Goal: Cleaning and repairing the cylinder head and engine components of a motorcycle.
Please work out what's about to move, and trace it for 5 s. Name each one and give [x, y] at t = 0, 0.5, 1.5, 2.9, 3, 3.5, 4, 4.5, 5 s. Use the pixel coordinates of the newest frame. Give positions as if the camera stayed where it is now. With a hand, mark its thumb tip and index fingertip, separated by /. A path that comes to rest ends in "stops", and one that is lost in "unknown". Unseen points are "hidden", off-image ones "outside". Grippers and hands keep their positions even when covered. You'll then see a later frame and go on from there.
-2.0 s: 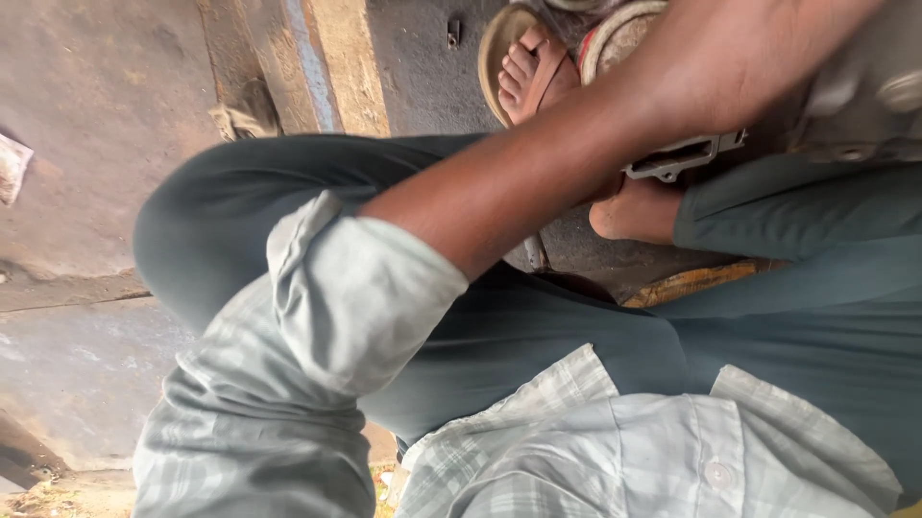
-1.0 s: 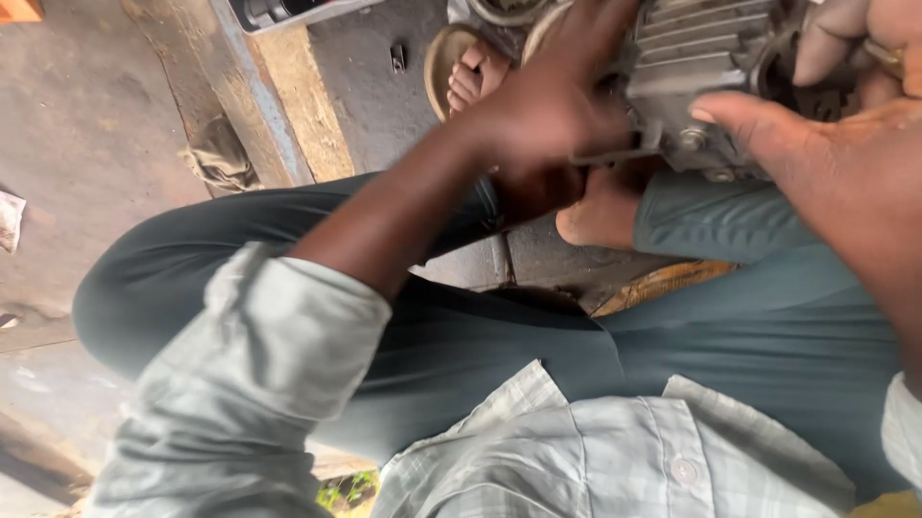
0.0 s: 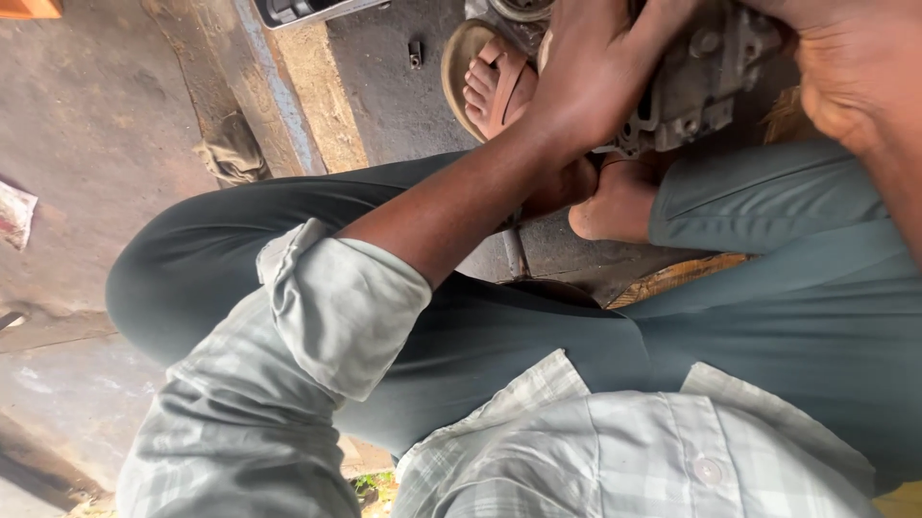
grey finned metal cylinder head: [699, 60] [694, 33] [689, 19] [702, 17] [696, 32] [704, 33] [705, 33] [701, 32] [711, 29]
small yellow-handled screwdriver: hidden hidden [769, 83] [717, 141] [743, 101] [729, 138] [759, 110] [731, 140] [728, 146]
left hand: [690, 3]/outside [703, 101]/outside [696, 126]/outside [696, 110]/outside [696, 113]/outside [683, 122]/outside stops

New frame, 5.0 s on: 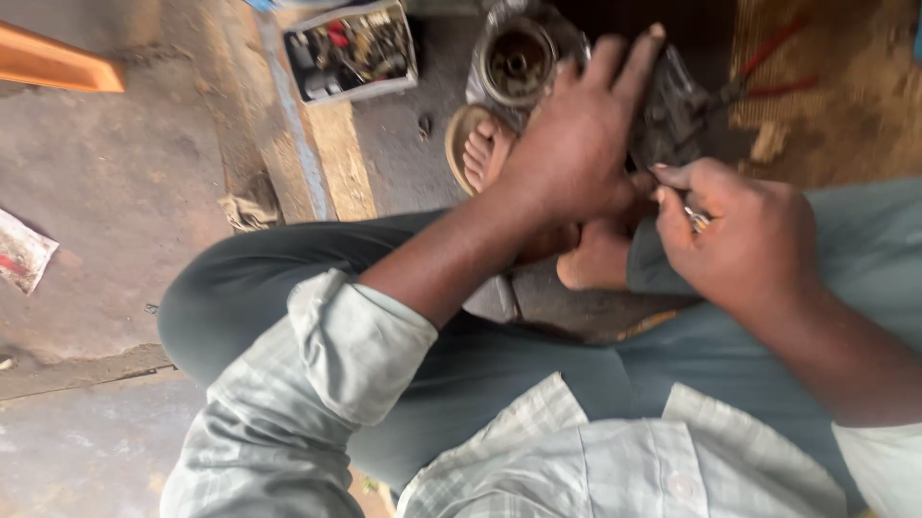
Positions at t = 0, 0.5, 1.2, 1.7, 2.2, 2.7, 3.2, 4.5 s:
small yellow-handled screwdriver: [683, 204] [690, 206] [722, 179] [699, 179] [698, 183] [707, 165] [690, 160] [736, 25]
left hand: [645, 183]/[651, 20] [643, 195]/[674, 32] [640, 194]/[624, 32] [643, 193]/[625, 26] [643, 190]/[623, 27] [641, 192]/[622, 32] [643, 187]/[625, 32] [647, 202]/[612, 33]
right hand: [666, 182]/[672, 166] [664, 182]/[662, 159] [675, 178]/[680, 164] [670, 163]/[674, 151] [670, 173]/[673, 160] [671, 163]/[676, 156] [668, 164]/[687, 163] [707, 48]/[712, 33]

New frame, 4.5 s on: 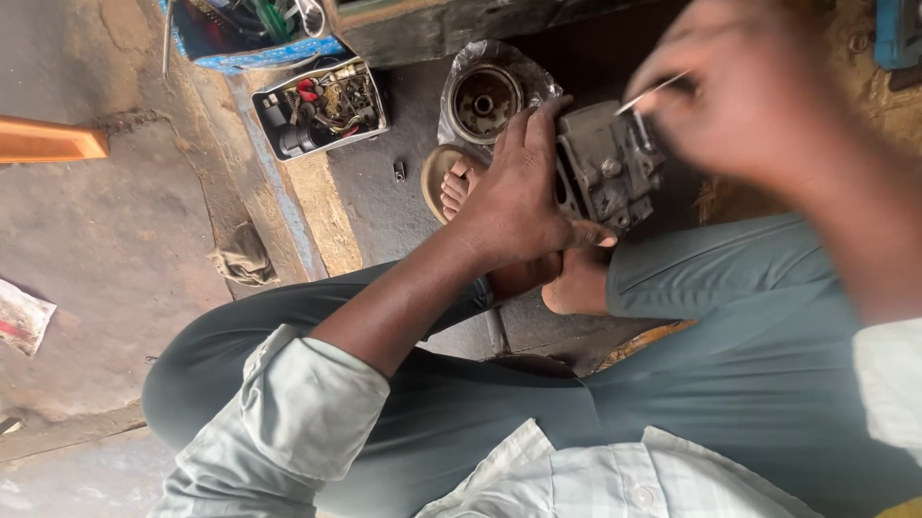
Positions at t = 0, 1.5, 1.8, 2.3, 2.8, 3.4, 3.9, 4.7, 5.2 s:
grey finned metal cylinder head: [608, 165] [581, 179] [596, 171] [597, 170] [610, 163] [613, 177] [603, 172] [598, 177] [591, 185]
small yellow-handled screwdriver: [663, 86] [587, 128] [612, 103] [618, 98] [665, 64] [648, 132] [633, 116] [622, 142] [607, 164]
left hand: [604, 246]/[556, 95] [606, 240]/[555, 103] [609, 241]/[557, 101] [605, 242]/[554, 106] [618, 237]/[569, 98] [604, 229]/[566, 79] [613, 228]/[590, 86] [610, 227]/[581, 83] [585, 241]/[599, 82]
right hand: [640, 107]/[643, 95] [601, 117]/[616, 115] [603, 112]/[620, 112] [604, 115]/[615, 107] [651, 94]/[660, 83] [633, 147]/[636, 129] [620, 130]/[627, 112] [618, 141]/[620, 126] [607, 163]/[606, 144]

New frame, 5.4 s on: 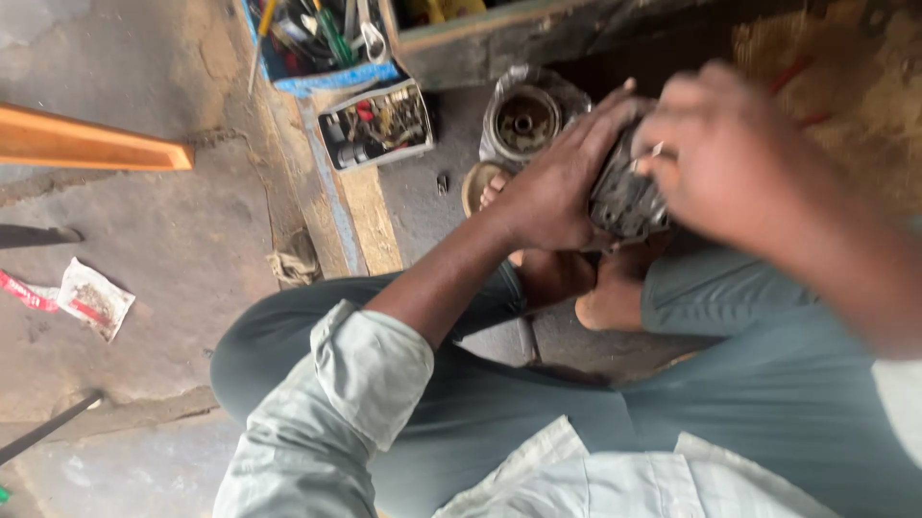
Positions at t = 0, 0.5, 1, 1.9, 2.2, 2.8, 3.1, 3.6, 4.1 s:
grey finned metal cylinder head: [628, 187] [613, 173] [621, 178] [636, 171] [636, 171] [636, 171] [641, 182] stops
small yellow-handled screwdriver: [653, 152] [639, 163] [624, 174] [669, 180] [681, 165] [668, 173] [695, 151] [719, 133] [694, 148]
left hand: [624, 246]/[645, 95] [621, 243]/[635, 93] [626, 243]/[630, 90] [627, 242]/[627, 91] [627, 240]/[626, 86] [619, 233]/[629, 85] [610, 240]/[634, 92] [617, 248]/[634, 97] [624, 241]/[626, 93]
right hand: [651, 162]/[657, 149] [631, 187]/[638, 184] [632, 186]/[642, 186] [670, 191]/[680, 180] [683, 166]/[684, 154] [686, 161]/[688, 156] [704, 139]/[704, 135] [683, 149]/[692, 133] [675, 148]/[696, 143]

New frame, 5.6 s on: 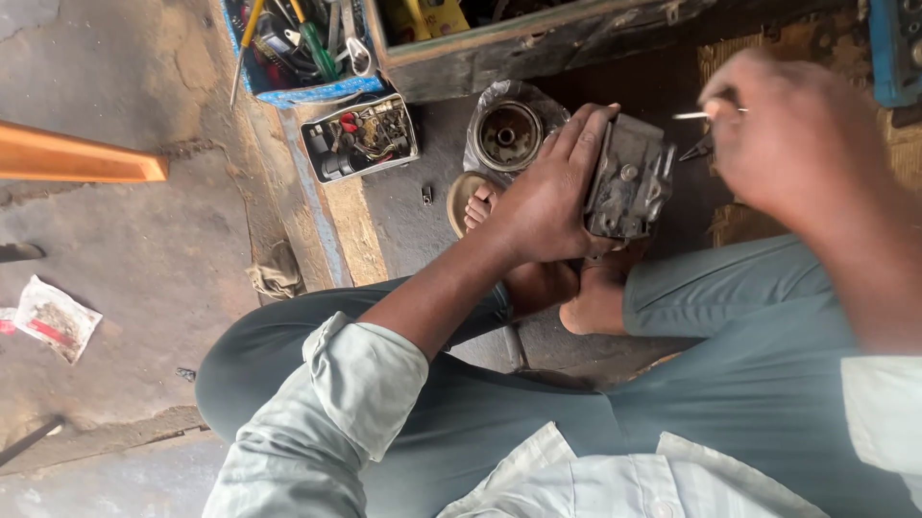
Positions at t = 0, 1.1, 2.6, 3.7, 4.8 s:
small yellow-handled screwdriver: [716, 112] [634, 142] [644, 143] [669, 170] [713, 155]
left hand: [613, 249]/[604, 101] [619, 245]/[605, 103] [615, 241]/[590, 102] [614, 236]/[593, 95] [604, 238]/[601, 121]
right hand: [718, 115]/[721, 105] [640, 141]/[658, 136] [636, 151]/[644, 147] [637, 191]/[651, 179] [693, 153]/[700, 131]

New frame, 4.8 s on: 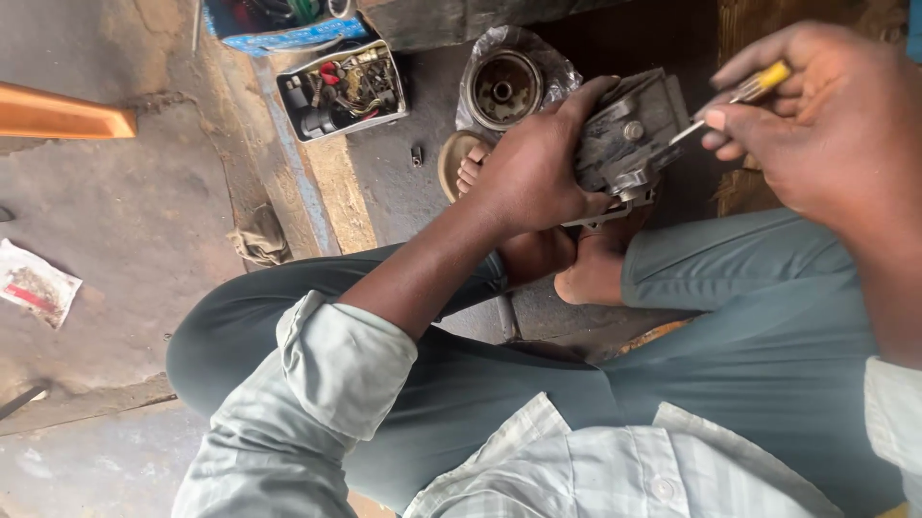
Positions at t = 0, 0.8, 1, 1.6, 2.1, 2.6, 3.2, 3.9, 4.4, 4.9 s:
grey finned metal cylinder head: [630, 137] [622, 132] [625, 136] [620, 127] [623, 143] [634, 145] [627, 151] [605, 169] [594, 172] [594, 169]
small yellow-handled screwdriver: [729, 104] [684, 125] [703, 114] [675, 115] [717, 90] [747, 33] [691, 98] [630, 152] hidden hidden
left hand: [605, 200]/[605, 68] [605, 193]/[598, 72] [604, 193]/[598, 73] [603, 187]/[592, 70] [605, 195]/[597, 78] [614, 211]/[616, 91] [605, 219]/[588, 100] [577, 232]/[599, 109] [583, 234]/[593, 132] [585, 236]/[583, 150]
right hand: [707, 101]/[716, 77] [688, 130]/[692, 120] [697, 128]/[695, 123] [689, 119]/[686, 114] [704, 95]/[710, 86] [724, 30]/[753, 24] [676, 120]/[677, 111] [630, 166]/[625, 157] [615, 172]/[610, 169] [614, 172]/[609, 160]

